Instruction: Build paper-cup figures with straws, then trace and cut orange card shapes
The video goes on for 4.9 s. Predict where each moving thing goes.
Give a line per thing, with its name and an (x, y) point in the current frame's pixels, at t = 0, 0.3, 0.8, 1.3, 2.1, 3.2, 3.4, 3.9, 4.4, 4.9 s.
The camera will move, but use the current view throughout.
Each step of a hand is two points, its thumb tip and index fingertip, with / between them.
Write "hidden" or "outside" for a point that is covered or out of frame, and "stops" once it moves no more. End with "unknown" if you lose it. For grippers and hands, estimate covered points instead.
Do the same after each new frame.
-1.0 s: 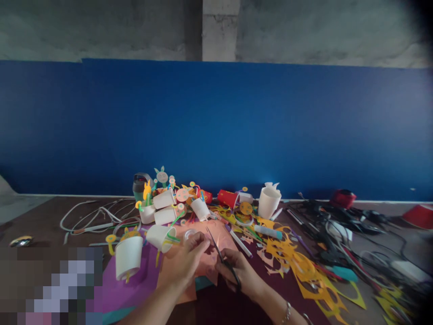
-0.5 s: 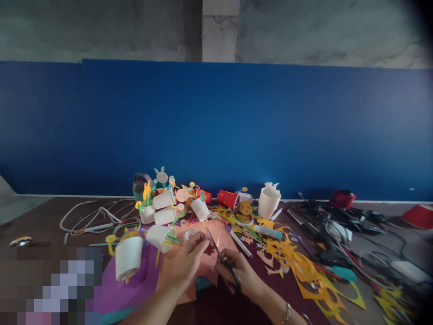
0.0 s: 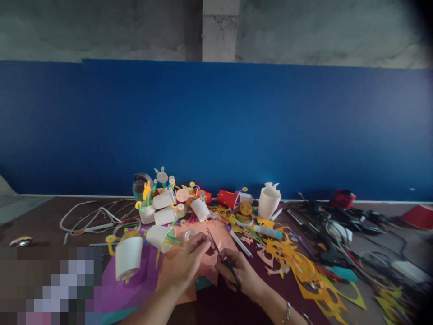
black-handled scissors: (221, 257) (221, 257) (221, 257) (222, 258) (235, 246) (231, 260) (224, 272) (211, 298) (209, 281) (210, 282)
small orange card cutout: (211, 246) (211, 245) (211, 247) (205, 245) (196, 242) hidden hidden hidden hidden hidden
right hand: (214, 264)/(220, 265) (214, 266)/(219, 266) (214, 266)/(220, 266) (214, 268)/(220, 266) (227, 246)/(230, 248) (229, 256)/(228, 273) (223, 265)/(222, 289) (201, 288)/(201, 313) (199, 267)/(198, 285) (198, 270)/(199, 287)

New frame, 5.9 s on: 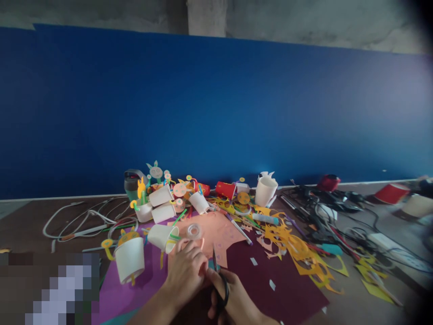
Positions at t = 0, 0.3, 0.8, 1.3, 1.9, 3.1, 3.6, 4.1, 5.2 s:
black-handled scissors: (217, 273) (239, 290) (225, 272) (218, 263) (219, 260) (239, 252) (240, 252) (234, 242) (232, 239)
left hand: (204, 260)/(207, 268) (205, 258)/(207, 267) (207, 259)/(207, 268) (208, 258)/(206, 267) (208, 257)/(207, 266) (203, 257)/(209, 265) (216, 265)/(220, 253) (215, 263)/(220, 262) (211, 263)/(219, 260)
right hand: (208, 266)/(206, 284) (240, 293)/(242, 311) (220, 258)/(217, 279) (211, 249)/(209, 269) (212, 248)/(211, 269) (238, 253)/(240, 263) (237, 257)/(243, 264) (239, 249)/(243, 253) (239, 248)/(246, 244)

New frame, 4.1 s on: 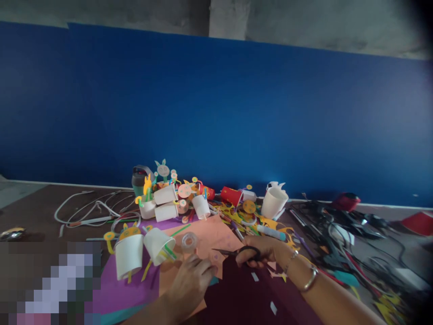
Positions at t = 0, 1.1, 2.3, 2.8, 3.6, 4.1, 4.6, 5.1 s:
black-handled scissors: (235, 253) (233, 249) (243, 222) (226, 244) stops
orange card piece with traced shapes: (216, 263) (216, 262) (223, 239) (213, 234) (215, 238) (216, 238) (218, 239) (220, 241)
left hand: (213, 272)/(218, 272) (209, 272)/(218, 270) (220, 236)/(221, 232) (212, 228)/(207, 231) (215, 231)/(211, 235) (216, 231)/(211, 236) (218, 233)/(213, 240) (219, 234)/(216, 242)
right hand: (240, 261)/(243, 267) (240, 260)/(247, 256) (231, 233)/(236, 226) (218, 253)/(218, 248) (223, 254)/(223, 254) (221, 259)/(225, 255) (220, 257)/(222, 254) (219, 257)/(222, 252)

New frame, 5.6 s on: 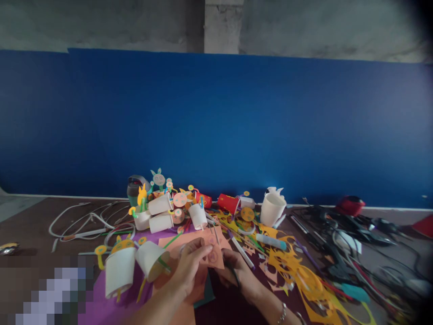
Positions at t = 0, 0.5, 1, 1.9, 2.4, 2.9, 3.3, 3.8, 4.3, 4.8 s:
orange card piece with traced shapes: (214, 255) (216, 254) (217, 253) (216, 252) (214, 250) (211, 251) (210, 250) (208, 248) (206, 247) (207, 238)
left hand: (213, 246)/(210, 256) (214, 246)/(212, 254) (214, 246)/(212, 256) (213, 244)/(211, 253) (212, 244)/(213, 245) (210, 242)/(208, 248) (210, 242)/(206, 247) (207, 240)/(205, 242) (203, 235)/(201, 237) (211, 243)/(211, 241)
right hand: (214, 270)/(217, 266) (214, 266)/(216, 265) (214, 259)/(213, 263) (213, 263)/(215, 263) (214, 265)/(219, 264) (216, 263)/(221, 263) (215, 262)/(221, 266) (214, 262)/(223, 269) (214, 264)/(221, 267) (214, 256)/(219, 263)

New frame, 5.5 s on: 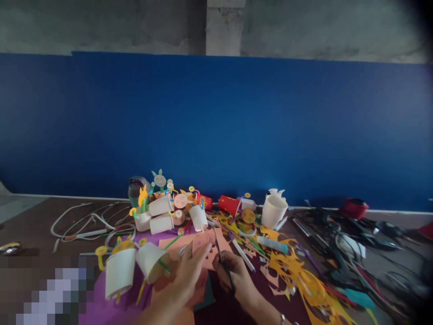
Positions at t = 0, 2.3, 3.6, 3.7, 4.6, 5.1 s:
left hand: (207, 245)/(203, 244) (212, 244)/(210, 252) (208, 242)/(203, 251) unknown

